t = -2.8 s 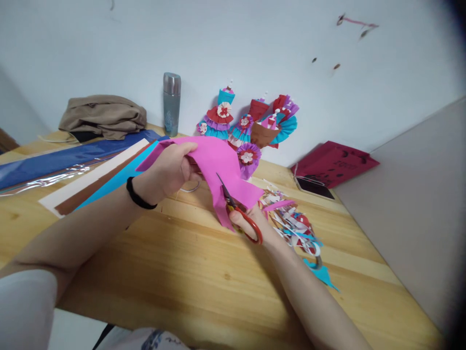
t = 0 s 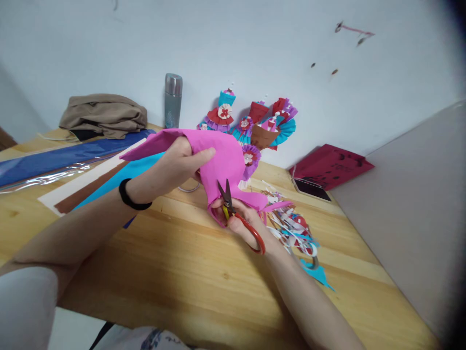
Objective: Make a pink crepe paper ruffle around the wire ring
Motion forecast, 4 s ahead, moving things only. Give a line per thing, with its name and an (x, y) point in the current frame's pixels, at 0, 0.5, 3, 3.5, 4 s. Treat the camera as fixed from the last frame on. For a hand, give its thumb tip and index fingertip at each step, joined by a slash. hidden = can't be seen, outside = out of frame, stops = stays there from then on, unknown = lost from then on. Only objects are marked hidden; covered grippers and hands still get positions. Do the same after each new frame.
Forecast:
folded pink crepe paper sheet: (218, 160) (216, 152) (218, 159) (223, 164) (215, 150)
left hand: (216, 153)/(224, 146) (222, 158)/(226, 163) (211, 152)/(212, 159) (213, 132)/(235, 155) (211, 154)/(202, 163)

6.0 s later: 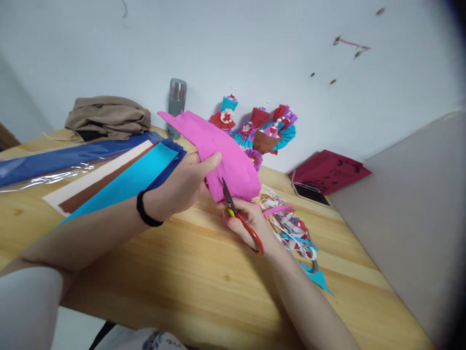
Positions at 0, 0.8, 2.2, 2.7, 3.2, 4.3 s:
folded pink crepe paper sheet: (218, 151) (214, 153) hidden hidden (214, 145) (208, 138)
left hand: (226, 153)/(230, 164) (233, 162)/(234, 157) unknown
right hand: (223, 222)/(216, 212) (217, 219)/(227, 207) (217, 221)/(237, 223) (222, 226)/(218, 213) (213, 222)/(235, 222) (224, 229)/(220, 217)

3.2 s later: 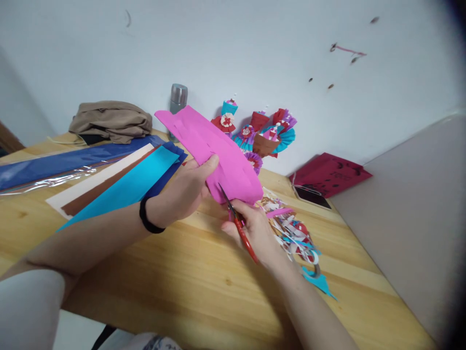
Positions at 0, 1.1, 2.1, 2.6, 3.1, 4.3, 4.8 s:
right hand: (214, 225)/(235, 224) (225, 232)/(220, 220) (221, 230)/(224, 222) (219, 227)/(232, 227) (218, 225)/(230, 228) (224, 224)/(226, 224) (222, 218)/(225, 224)

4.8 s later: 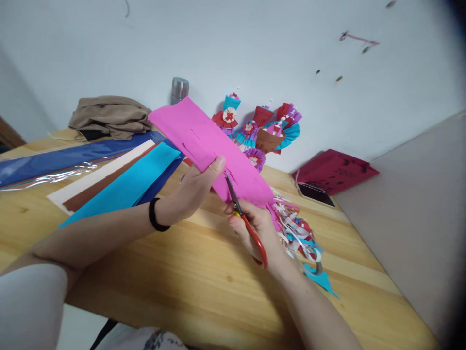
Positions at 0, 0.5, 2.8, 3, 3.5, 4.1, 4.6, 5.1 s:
folded pink crepe paper sheet: (207, 141) (205, 137) (106, 179) stops
long pink crepe paper strip: hidden (238, 213) (191, 264) (219, 277) (218, 268) (215, 265) (173, 311) (173, 311)
scissors with red and yellow handles: (241, 213) (250, 219) (240, 223) (224, 214) (225, 217) (222, 223) stops
thin white wire ring: (193, 183) (193, 183) (193, 183) (193, 183) (193, 183) (193, 183) (193, 182) (220, 197)
right hand: (223, 215)/(226, 221) (228, 222)/(230, 217) (228, 235)/(222, 220) (227, 221)/(222, 204) (228, 217)/(222, 211) (281, 258)/(263, 242) (214, 236)/(208, 232) (227, 203)/(218, 198)

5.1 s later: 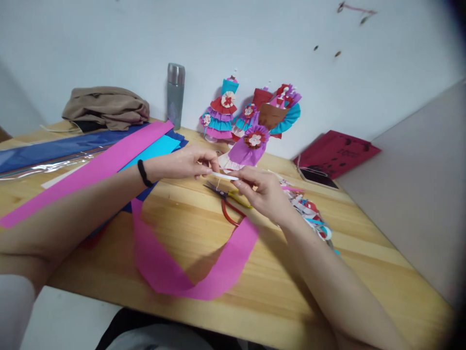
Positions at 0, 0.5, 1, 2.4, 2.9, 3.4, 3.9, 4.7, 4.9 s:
thin white wire ring: (224, 176) (237, 168) (240, 170) (241, 166) (261, 175) (253, 171) (257, 169) (249, 176) (249, 178)
left hand: (211, 172)/(217, 174) (211, 148)/(206, 153) (218, 167)/(210, 178) (217, 159)/(211, 165) (229, 186)/(223, 198) (225, 177)/(218, 186) (223, 174)/(218, 183) (227, 177)/(221, 185) (229, 177)/(220, 184)
right hand: (233, 180)/(223, 177) (246, 176)/(236, 178) (247, 175)/(237, 178) (250, 174)/(243, 176) (224, 180)/(235, 183) (264, 161)/(246, 167) (268, 155)/(250, 162) (270, 159)/(252, 164) (269, 161)/(251, 170)

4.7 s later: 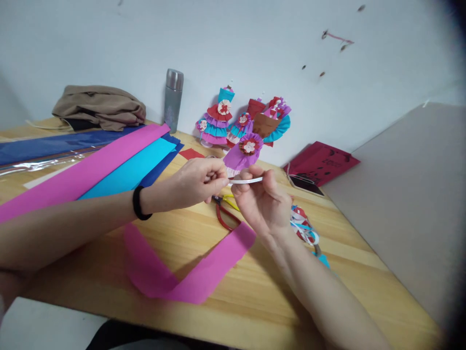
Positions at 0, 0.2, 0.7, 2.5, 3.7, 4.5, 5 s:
long pink crepe paper strip: (176, 290) (176, 290) (176, 290) (180, 300) (218, 240) stops
thin white wire ring: (245, 181) (245, 183) (252, 185) hidden (235, 191) (229, 190) (229, 184)
left hand: (224, 181)/(218, 189) (226, 181)/(217, 188) (235, 184)/(235, 186) unknown
right hand: (266, 165)/(248, 170) (265, 167)/(247, 175) (270, 165)/(246, 178) (243, 211)/(239, 195) (236, 209)/(236, 216) (230, 195)/(234, 199) (234, 197)/(229, 200)

